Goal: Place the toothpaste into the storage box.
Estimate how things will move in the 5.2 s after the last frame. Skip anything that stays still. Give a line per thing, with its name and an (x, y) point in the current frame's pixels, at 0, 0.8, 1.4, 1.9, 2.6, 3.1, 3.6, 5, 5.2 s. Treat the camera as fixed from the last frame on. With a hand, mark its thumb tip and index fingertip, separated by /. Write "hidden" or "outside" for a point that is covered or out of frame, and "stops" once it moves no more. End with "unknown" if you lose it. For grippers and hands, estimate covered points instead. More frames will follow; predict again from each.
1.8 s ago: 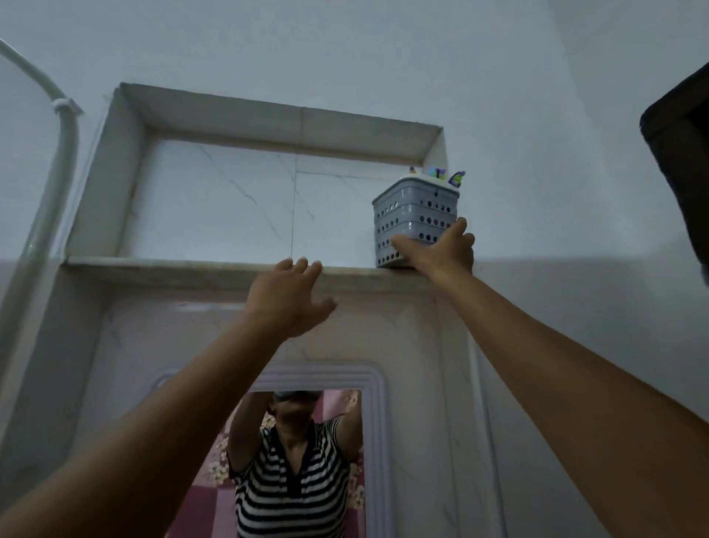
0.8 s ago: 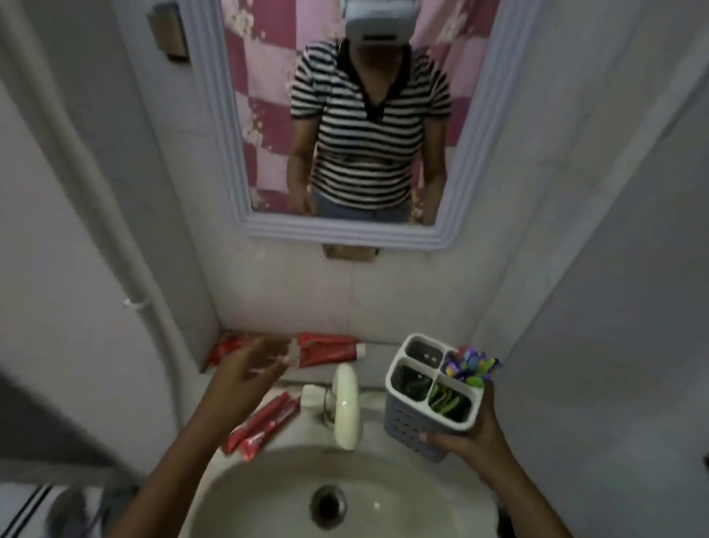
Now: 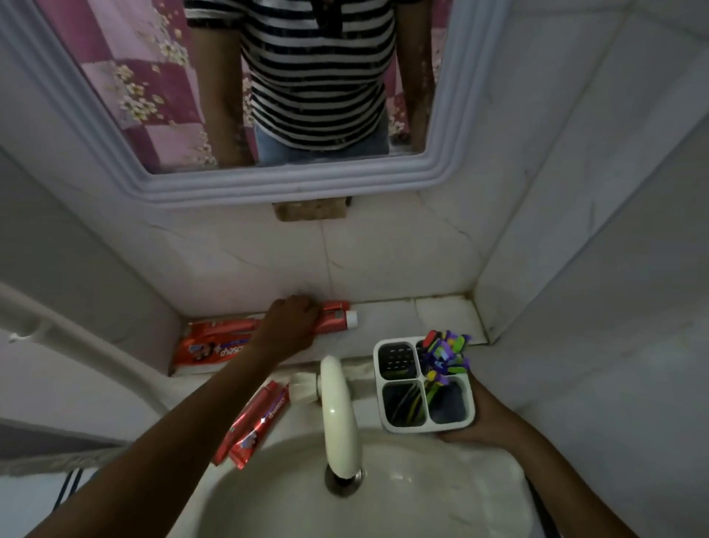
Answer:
red toothpaste tube with white cap: (325, 322) (398, 361) (390, 361) (389, 363) hidden hidden hidden hidden hidden
slim red toothpaste tube: (243, 422) (243, 422) (243, 422) (248, 416) (392, 346) (392, 360) (388, 353) stops
wide red Closeup toothpaste tube: (213, 351) (213, 351) (213, 351) (213, 351) (213, 351) (213, 351) (213, 351) (257, 321) (323, 324)
left hand: (298, 347)/(307, 321) (404, 370)/(392, 334) (260, 375)/(256, 362) (242, 421)/(238, 412) (402, 344)/(399, 326) (392, 344)/(392, 336) (386, 335)/(396, 329) (272, 335)/(267, 311) (332, 333)/(338, 294)
right hand: (429, 432)/(434, 362) (440, 440)/(441, 358) (432, 449)/(427, 361) (434, 463)/(422, 371) (431, 444)/(432, 367) (427, 460)/(423, 371) (425, 442)/(431, 361) (421, 445)/(433, 358) (424, 439)/(435, 354)

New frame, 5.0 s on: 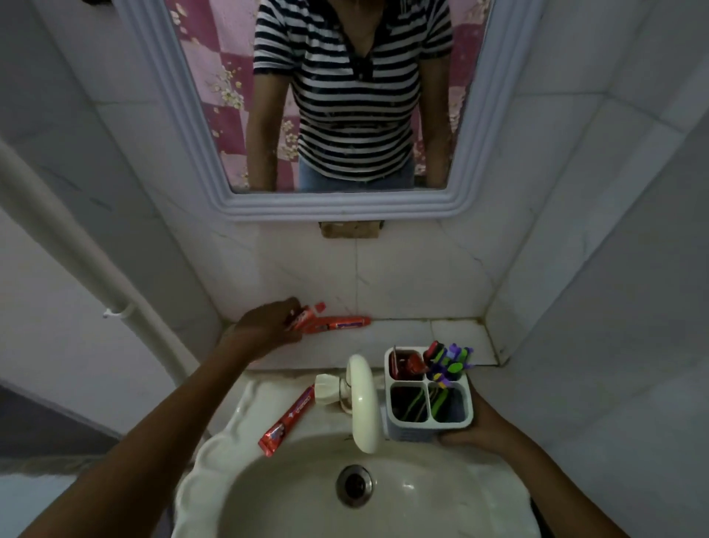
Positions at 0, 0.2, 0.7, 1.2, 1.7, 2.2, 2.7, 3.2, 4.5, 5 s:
gray perforated storage box: (428, 394) (427, 394) (427, 400) (427, 394) (426, 395) (428, 401) (425, 394) (422, 395) (419, 397) (423, 408)
wide red Closeup toothpaste tube: (295, 321) (365, 314) (416, 414) (406, 408) (409, 406) (408, 414) (402, 399) (403, 400) (409, 398) (433, 368)
slim red toothpaste tube: (287, 420) (287, 420) (291, 418) (294, 415) (354, 310) (417, 391) (412, 405) (411, 405) (409, 406) hidden
slim orange-red toothpaste tube: (260, 332) (260, 332) (260, 332) (260, 332) (260, 332) (260, 332) (265, 331) (341, 288) hidden hidden
slim red toothpaste tube with label: (337, 323) (337, 323) (337, 323) (337, 323) (337, 323) (337, 323) (337, 323) (337, 323) (378, 283) (458, 374)
left hand: (304, 336)/(301, 316) (363, 327)/(369, 298) (409, 388)/(408, 345) (290, 430)/(280, 421) (331, 291)/(335, 291) (430, 381)/(422, 360) (259, 350)/(259, 325) (346, 286)/(335, 269) (380, 286)/(374, 274) (466, 379)/(456, 355)
right hand: (433, 444)/(446, 371) (436, 440)/(448, 367) (437, 440)/(449, 364) (434, 445)/(447, 364) (439, 441)/(446, 367) (437, 439)/(444, 361) (430, 438)/(444, 370) (432, 443)/(446, 367) (430, 439)/(440, 361) (431, 438)/(441, 358)

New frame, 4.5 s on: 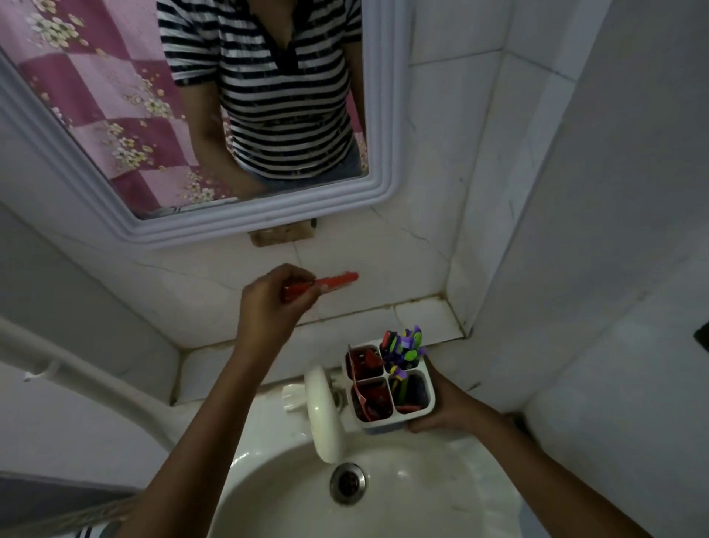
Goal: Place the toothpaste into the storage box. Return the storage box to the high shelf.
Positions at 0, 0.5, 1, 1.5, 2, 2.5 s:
gray perforated storage box: (389, 387) (392, 398) (405, 343) hidden hidden hidden
wide red Closeup toothpaste tube: (362, 399) (361, 349) (360, 284) hidden hidden hidden
slim red toothpaste tube with label: (320, 285) (420, 367) (425, 331) hidden hidden hidden
left hand: (321, 288)/(314, 276) (420, 366)/(408, 343) (358, 308)/(362, 322) unknown
right hand: (405, 427)/(405, 347) (405, 427)/(402, 345) (412, 377)/(432, 291) unknown

